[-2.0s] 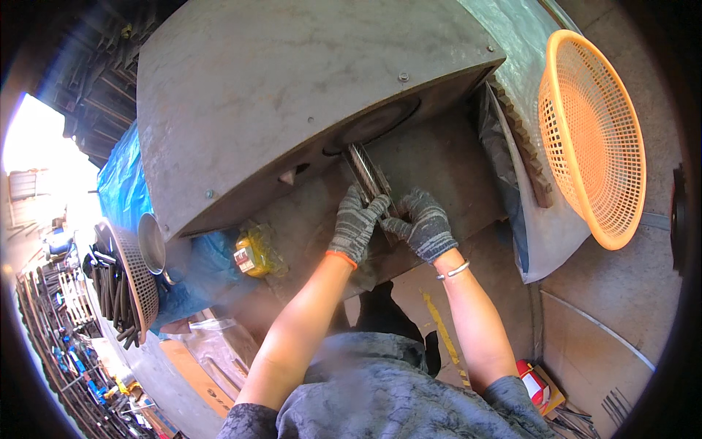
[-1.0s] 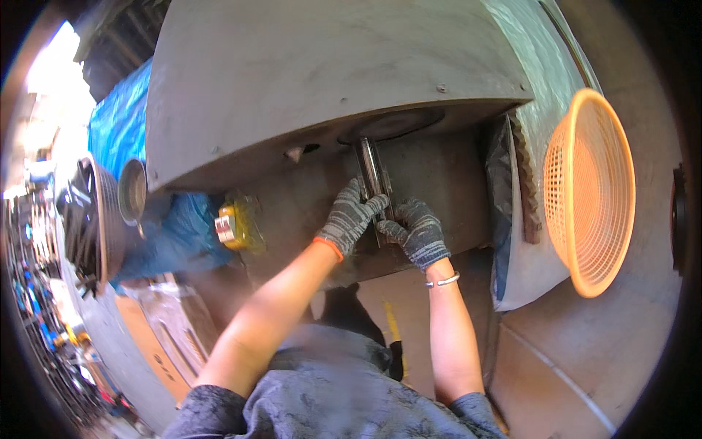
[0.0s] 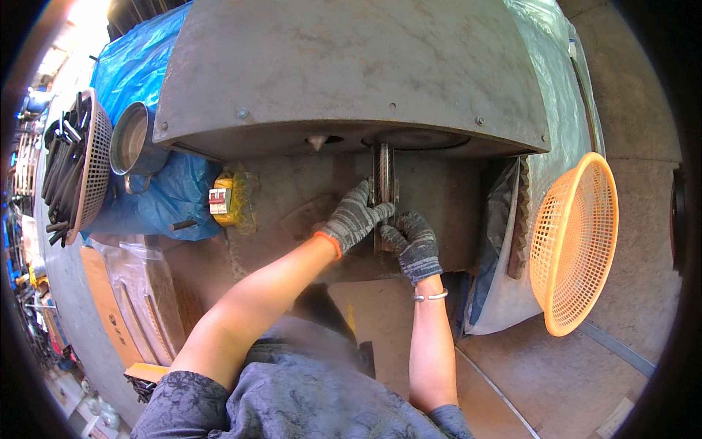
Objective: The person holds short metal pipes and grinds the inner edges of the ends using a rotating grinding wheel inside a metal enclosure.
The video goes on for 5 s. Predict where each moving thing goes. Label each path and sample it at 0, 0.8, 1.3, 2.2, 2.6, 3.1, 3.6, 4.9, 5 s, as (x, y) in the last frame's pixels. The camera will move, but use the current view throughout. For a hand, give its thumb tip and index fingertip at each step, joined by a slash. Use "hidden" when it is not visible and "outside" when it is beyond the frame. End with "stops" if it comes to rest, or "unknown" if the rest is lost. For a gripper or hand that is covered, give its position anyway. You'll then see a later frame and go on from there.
short shiny metal pipe: (384, 180) (384, 180) (382, 178) (382, 179) (383, 179) (383, 179) (382, 177) (367, 219) (384, 213)
left hand: (392, 206)/(385, 188) (392, 206)/(385, 188) (392, 206)/(386, 189) (390, 205)/(386, 191) (390, 205)/(387, 191) (391, 204)/(388, 192) (390, 204)/(384, 191) (381, 240)/(373, 208) (384, 232)/(371, 196)
right hand: (381, 232)/(387, 224) (381, 230)/(387, 225) (378, 228)/(386, 226) (393, 237)/(395, 226) (388, 234)/(387, 229) (389, 233)/(389, 226) (386, 234)/(385, 229) (361, 266)/(371, 255) (380, 258)/(389, 246)

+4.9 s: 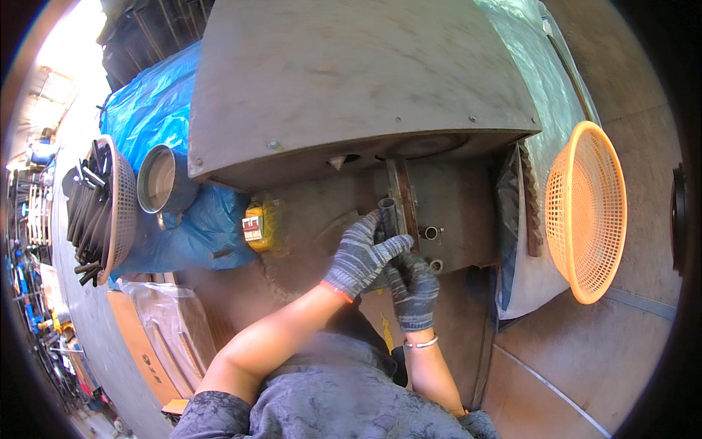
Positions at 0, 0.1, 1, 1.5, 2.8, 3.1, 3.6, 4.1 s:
short shiny metal pipe: (391, 225) (405, 218) (398, 190) stops
left hand: (406, 241)/(395, 215) (408, 235)/(391, 205) (409, 210)/(403, 195) stops
right hand: (392, 270)/(399, 257) (407, 260)/(414, 248) (406, 240)/(411, 223) (403, 238)/(413, 228) stops

